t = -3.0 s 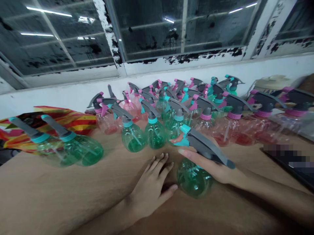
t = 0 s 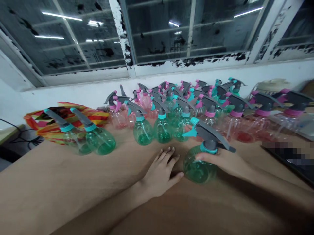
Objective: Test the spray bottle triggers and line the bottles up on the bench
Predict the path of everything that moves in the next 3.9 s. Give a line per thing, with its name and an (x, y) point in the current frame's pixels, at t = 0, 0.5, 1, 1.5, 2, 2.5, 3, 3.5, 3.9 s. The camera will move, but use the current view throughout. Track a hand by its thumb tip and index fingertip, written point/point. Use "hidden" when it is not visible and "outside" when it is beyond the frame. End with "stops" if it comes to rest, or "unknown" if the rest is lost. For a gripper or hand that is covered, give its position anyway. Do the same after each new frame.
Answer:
green spray bottle: hidden (197, 156) (127, 153) (122, 138) (121, 135) stops
green spray bottle: (142, 127) (142, 127) (142, 127) (142, 127) (142, 127) (142, 127) (141, 130) (142, 140) (151, 163)
left hand: (183, 175)/(179, 157) (175, 178)/(173, 162) (119, 184)/(122, 168) (111, 177)/(114, 164) (112, 172)/(114, 161) (123, 179)/(126, 166) (129, 184)/(134, 170) (134, 172)/(134, 155) (155, 184)/(147, 155)

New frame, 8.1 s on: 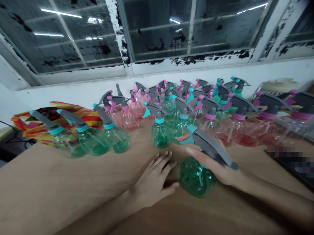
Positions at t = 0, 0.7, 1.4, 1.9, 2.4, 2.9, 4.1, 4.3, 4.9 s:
green spray bottle: (199, 167) (200, 167) (201, 168) (201, 168) (202, 169) (201, 170) (205, 177) (203, 176) (199, 179)
left hand: (178, 186)/(176, 162) (177, 185)/(176, 163) (177, 184)/(176, 162) (177, 184)/(176, 162) (178, 184)/(176, 162) (177, 184)/(176, 162) (177, 184)/(177, 160) (177, 185)/(176, 162) (166, 182)/(166, 165)
right hand: (188, 151)/(183, 142) (188, 150)/(184, 146) (188, 152)/(182, 143) (188, 153)/(183, 143) (188, 153)/(190, 153) (188, 156)/(182, 144) (188, 163)/(188, 159) (190, 169)/(183, 152) (195, 182)/(191, 151)

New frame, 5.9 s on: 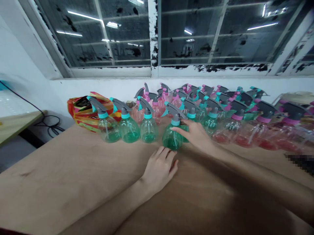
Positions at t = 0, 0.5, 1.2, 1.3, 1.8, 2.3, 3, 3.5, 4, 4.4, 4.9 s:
green spray bottle: (173, 132) (168, 126) (168, 123) stops
green spray bottle: (190, 119) (190, 119) (190, 119) (190, 119) (188, 126) (218, 164) (271, 169) (241, 149) (240, 147) stops
left hand: (175, 160)/(176, 156) (173, 160)/(175, 151) (173, 162)/(175, 153) (174, 162)/(176, 154) (173, 161)/(175, 153) (194, 190)/(186, 153) (249, 208)/(227, 161) (210, 171)/(204, 150) (207, 169)/(204, 150) stops
right hand: (172, 127)/(174, 125) (167, 121)/(171, 117) (193, 120)/(195, 121) (192, 119)/(195, 117) (181, 120)/(193, 119) (218, 167)/(218, 154) (254, 153)/(239, 140) (226, 134)/(219, 130) (227, 133)/(220, 131) (227, 135)/(217, 126) (224, 135)/(222, 133)

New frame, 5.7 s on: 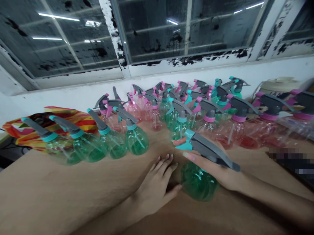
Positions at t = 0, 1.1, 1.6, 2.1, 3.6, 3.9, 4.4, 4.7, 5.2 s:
right hand: (185, 156)/(177, 143) (186, 154)/(179, 145) (187, 154)/(178, 144) (186, 155)/(179, 147) (186, 155)/(180, 149) (187, 154)/(188, 157) (185, 159)/(178, 142) (186, 165)/(183, 144) (207, 174)/(201, 150)

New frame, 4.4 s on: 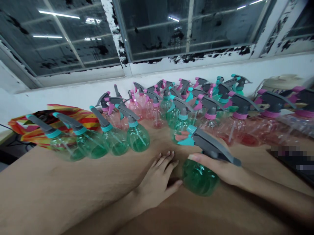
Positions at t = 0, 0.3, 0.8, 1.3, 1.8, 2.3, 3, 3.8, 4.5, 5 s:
green spray bottle: (202, 166) (202, 165) (205, 166) (171, 149) (160, 134) (159, 132) stops
green spray bottle: (181, 125) (181, 125) (181, 125) (181, 125) (181, 125) (181, 125) (181, 127) (196, 146) (221, 178) (225, 179)
left hand: (181, 183)/(179, 162) (180, 182)/(179, 162) (181, 184)/(178, 167) (171, 198)/(175, 186) (170, 193)/(173, 175) (171, 192)/(172, 176) (170, 190)/(172, 175) (169, 189)/(172, 175) (176, 178)/(178, 165) (185, 174)/(187, 161)
right hand: (186, 154)/(180, 139) (187, 160)/(184, 140) (207, 170)/(202, 146) (169, 151)/(172, 139) (156, 131)/(160, 126) (158, 129)/(162, 120) (176, 125)/(187, 116) unknown

